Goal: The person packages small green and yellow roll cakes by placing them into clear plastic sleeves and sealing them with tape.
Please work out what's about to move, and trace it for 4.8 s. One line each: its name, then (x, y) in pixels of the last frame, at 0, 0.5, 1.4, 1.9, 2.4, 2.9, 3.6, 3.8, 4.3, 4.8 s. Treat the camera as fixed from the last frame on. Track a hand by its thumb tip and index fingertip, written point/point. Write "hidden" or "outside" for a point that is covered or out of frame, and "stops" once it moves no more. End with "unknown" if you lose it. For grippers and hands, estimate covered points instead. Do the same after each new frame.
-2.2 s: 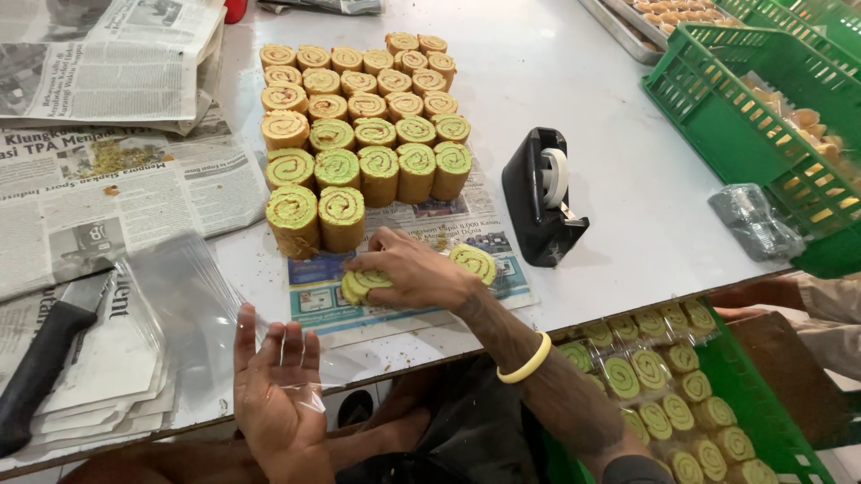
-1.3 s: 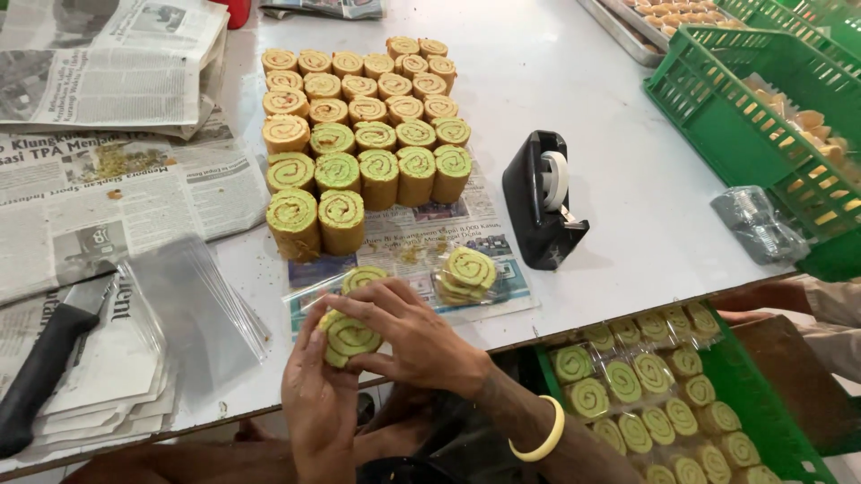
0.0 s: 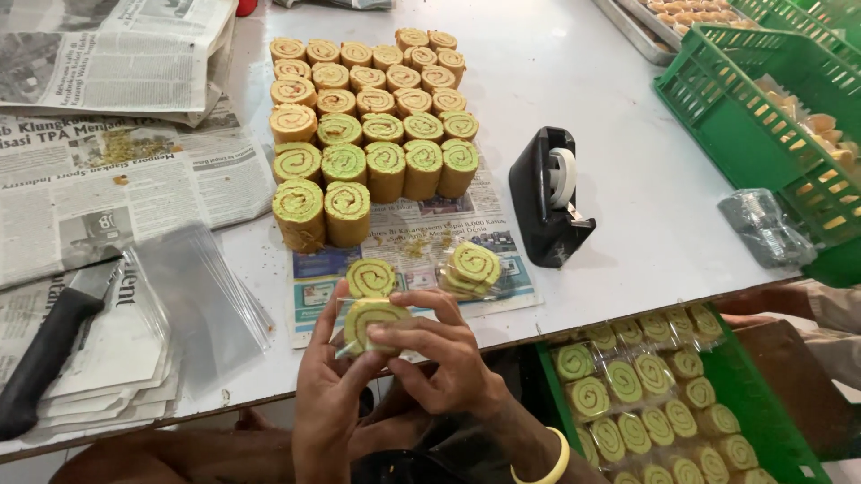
green roll cake slice: (374, 327) (336, 314) (326, 311) (318, 317) (318, 317) (329, 329) (332, 337) (359, 333) (377, 327) (517, 225)
clear plastic sleeve: (370, 329) (333, 311) (326, 308) (319, 314) (318, 317) (326, 329) (332, 337) (359, 333) (377, 327) (517, 225)
left hand: (375, 350)/(347, 287) (322, 334)/(306, 289) (312, 334)/(296, 287) (304, 337)/(286, 291) (314, 345)/(277, 306) (319, 360)/(284, 315) (325, 366)/(290, 313) (337, 346)/(350, 301) (360, 345)/(356, 327) (316, 329)/(312, 295)
right hand: (387, 359)/(374, 341) (588, 229)/(607, 216) (570, 244)/(577, 265) (577, 249)/(579, 261) (454, 331)/(453, 335) (358, 350)/(360, 354) (354, 365)/(354, 355) (347, 371)/(378, 351) (387, 350)/(388, 313) (515, 249)/(524, 220)

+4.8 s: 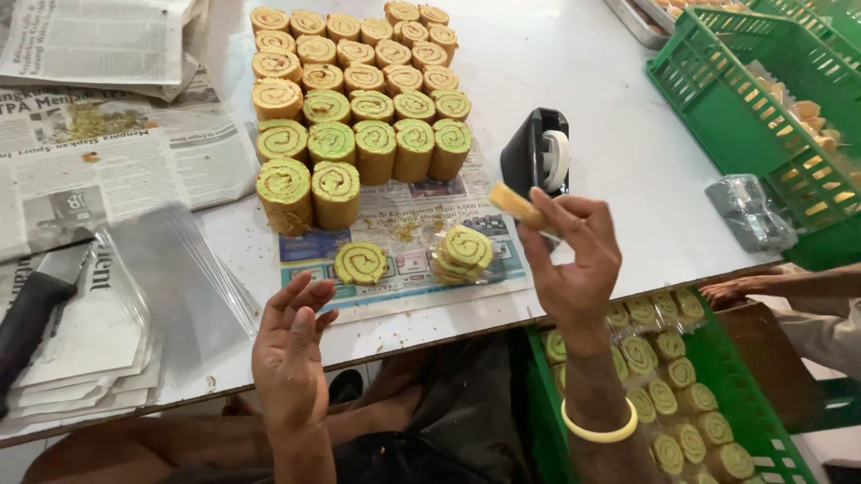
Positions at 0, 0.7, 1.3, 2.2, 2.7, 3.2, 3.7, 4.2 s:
green roll cake slice: (518, 207) (472, 238) stops
green roll cake slice: (359, 262) (359, 262) (359, 262) (366, 265) (358, 320) (371, 319) (386, 318) (381, 318)
clear plastic sleeve: (518, 207) (472, 238) stops
clear plastic sleeve: hidden hidden (174, 294) (288, 339) (356, 310) (370, 297) (386, 321) (375, 319)
left hand: (310, 312)/(305, 277) (184, 379)/(158, 358) (133, 394)/(104, 374) (254, 317)/(257, 281) (311, 307)/(343, 273) (335, 314)/(368, 288) (351, 321)/(383, 284) (388, 338)/(380, 292)
right hand: (515, 232)/(527, 201) (218, 329)/(212, 290) (193, 302)/(198, 300) (353, 296)/(371, 220) (359, 349)/(352, 277) (375, 345)/(371, 277) (393, 330)/(408, 320) (405, 328)/(415, 284)

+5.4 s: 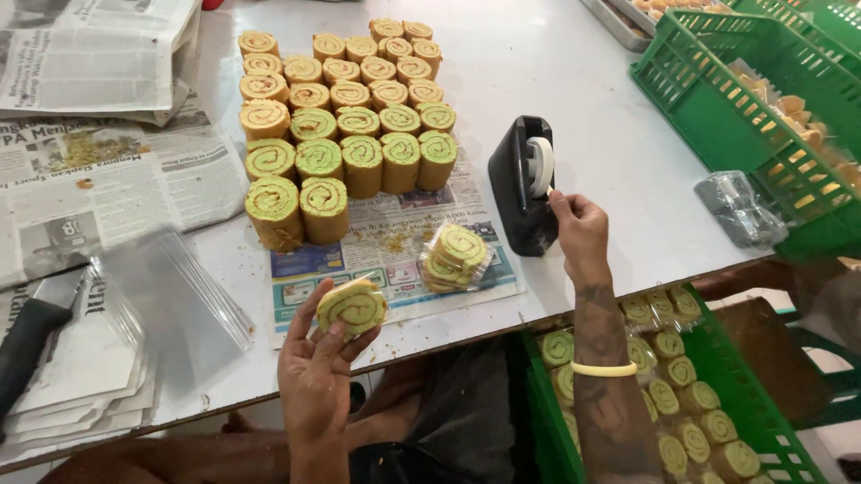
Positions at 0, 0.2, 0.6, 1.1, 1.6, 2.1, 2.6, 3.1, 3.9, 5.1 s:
green roll cake slice: (351, 308) (331, 304) (342, 308) (369, 299) (465, 236) hidden hidden hidden hidden hidden
stack of wrapped green cake slices: (453, 261) (453, 261) (453, 261) (453, 261) (453, 261) (451, 254) (449, 273) (383, 319) (645, 334) hidden
clear plastic sleeve: (351, 305) (331, 302) (342, 308) (369, 299) (465, 236) hidden hidden hidden hidden hidden
left hand: (340, 329)/(325, 285) (321, 325)/(305, 283) (339, 333)/(311, 294) (354, 328)/(357, 291) (327, 325)/(323, 287) (308, 324)/(302, 287) (309, 318)/(305, 284) (315, 344)/(343, 277) (318, 289)/(354, 266) (75, 424)/(41, 390)
right hand: (563, 195)/(555, 206) (560, 224)/(564, 236) (443, 328)/(444, 332) (377, 320)/(391, 295) (452, 253)/(473, 186) (453, 261)/(450, 186) (446, 294)/(447, 256) (419, 364)/(449, 267) (645, 324)/(653, 339) (176, 333)/(184, 328)

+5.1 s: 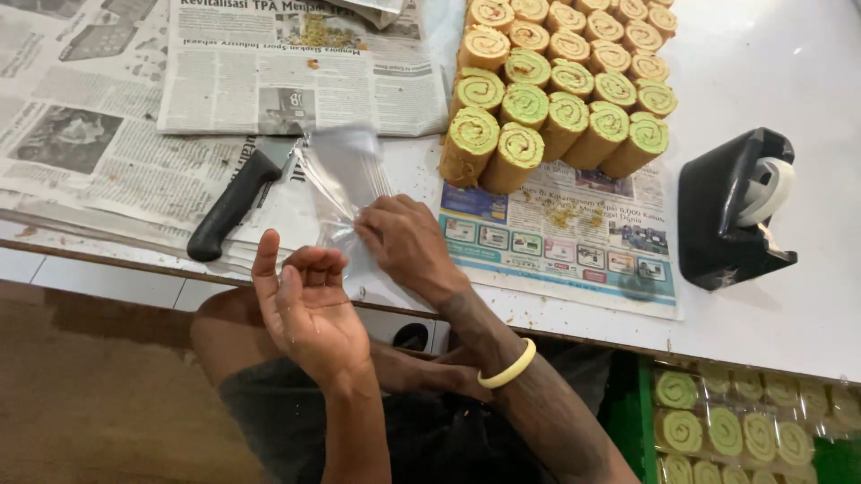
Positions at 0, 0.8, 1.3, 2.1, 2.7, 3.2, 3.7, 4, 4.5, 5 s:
sliced green roll cake: (513, 157) (513, 157) (513, 157) (544, 216) (555, 215) stops
green roll cake slice: hidden hidden hidden hidden (527, 274) (523, 270) (535, 288) (543, 289) (553, 288) (521, 268)
clear plastic sleeve: (347, 188) (391, 248) (394, 255) (430, 249) (516, 246) (517, 245) (534, 288) (542, 289) (554, 289) (520, 266)
left hand: (288, 273)/(269, 235) (368, 251)/(359, 208) (376, 260)/(364, 220) (402, 261)/(397, 219) (465, 262)/(490, 233) (477, 265)/(497, 232) (517, 297)/(516, 252) (519, 301)/(516, 252) (528, 306)/(516, 241) (490, 277)/(489, 231)
right hand: (358, 229)/(362, 227) (490, 254)/(499, 207) (535, 198)/(564, 173) (544, 237)/(552, 166) (498, 306)/(524, 226) (526, 317)/(575, 287) (542, 288)/(595, 235) (538, 330)/(532, 295) (542, 332)/(539, 295) (847, 268)/outside

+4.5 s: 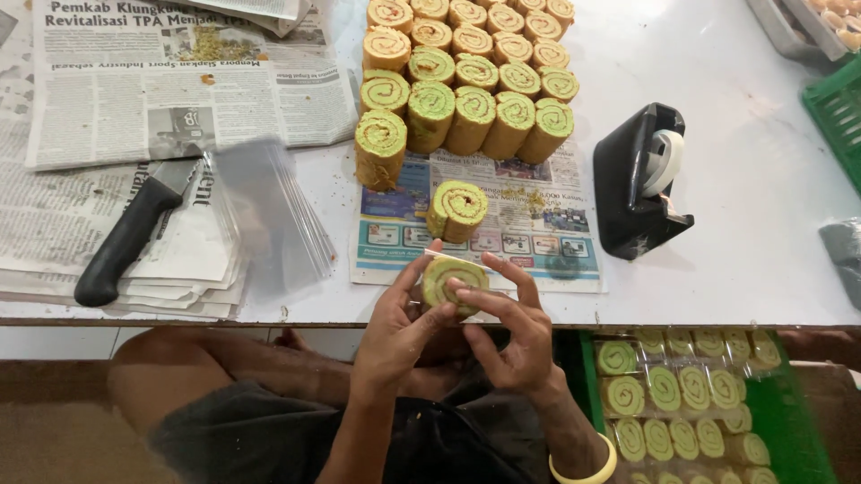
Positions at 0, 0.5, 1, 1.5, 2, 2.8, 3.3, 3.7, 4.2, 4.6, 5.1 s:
green roll cake slice: (453, 284) (427, 268) (420, 266) (415, 257) (458, 253) (518, 261) stops
green roll cake slice: hidden hidden hidden hidden hidden hidden hidden hidden hidden (470, 211) (522, 196)
clear plastic sleeve: (456, 284) (426, 264) (418, 264) (413, 257) (458, 253) (519, 261) stops
clear plastic sleeve: hidden hidden hidden hidden hidden (250, 211) (241, 233) (281, 261) (306, 266) (327, 252) (337, 254)
left hand: (450, 301)/(434, 239) (412, 278)/(407, 231) (400, 275)/(397, 232) (403, 282)/(387, 240) (417, 279)/(412, 246) (230, 307)/(193, 273) (239, 292)/(231, 242) (247, 284)/(242, 246) (308, 277)/(301, 234) (315, 272)/(311, 232) (328, 271)/(340, 228)
right hand: (463, 326)/(456, 290) (729, 224)/(740, 215) (672, 234)/(666, 244) (527, 297)/(524, 297) (463, 265)/(479, 256) (267, 259)/(268, 242) (281, 261)/(279, 252) (341, 244)/(340, 237) (433, 225)/(454, 165) (464, 232)/(450, 191) (506, 220)/(508, 168)

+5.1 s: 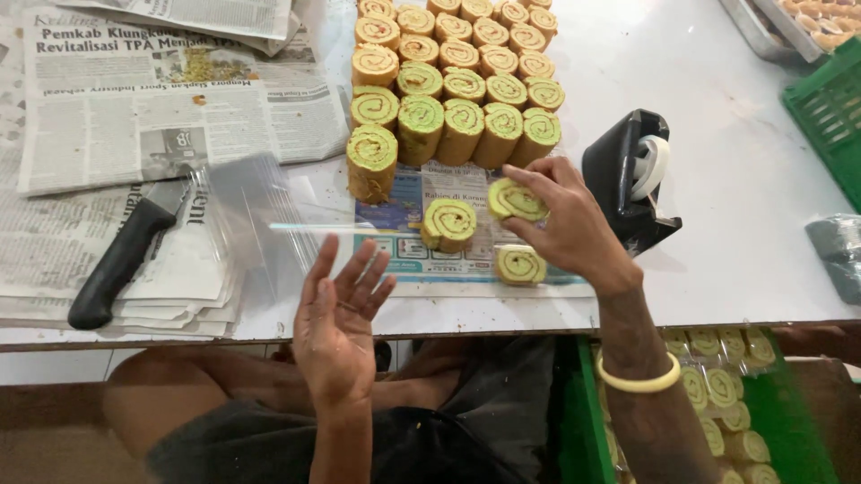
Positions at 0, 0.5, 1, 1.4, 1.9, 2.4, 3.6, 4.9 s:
green roll cake slice: (517, 200) (421, 273) (440, 299) (437, 297) (413, 285) (402, 272) (531, 251) (531, 251)
clear plastic sleeve: (336, 262) (412, 274) (440, 299) (437, 297) (413, 282) (401, 270) (531, 251) (531, 251)
left hand: (327, 279)/(338, 237) (380, 278)/(404, 241) (440, 315)/(425, 256) (426, 313)/(408, 255) (403, 291)/(387, 241) (399, 285)/(383, 246) (298, 303)/(278, 267) (340, 287)/(325, 251)
right hand: (502, 225)/(502, 173) (473, 294)/(504, 242) (451, 285)/(488, 229) (464, 340)/(446, 314) (678, 212)/(671, 215) (547, 295)/(543, 301) (442, 264)/(450, 251) (432, 239)/(432, 182)

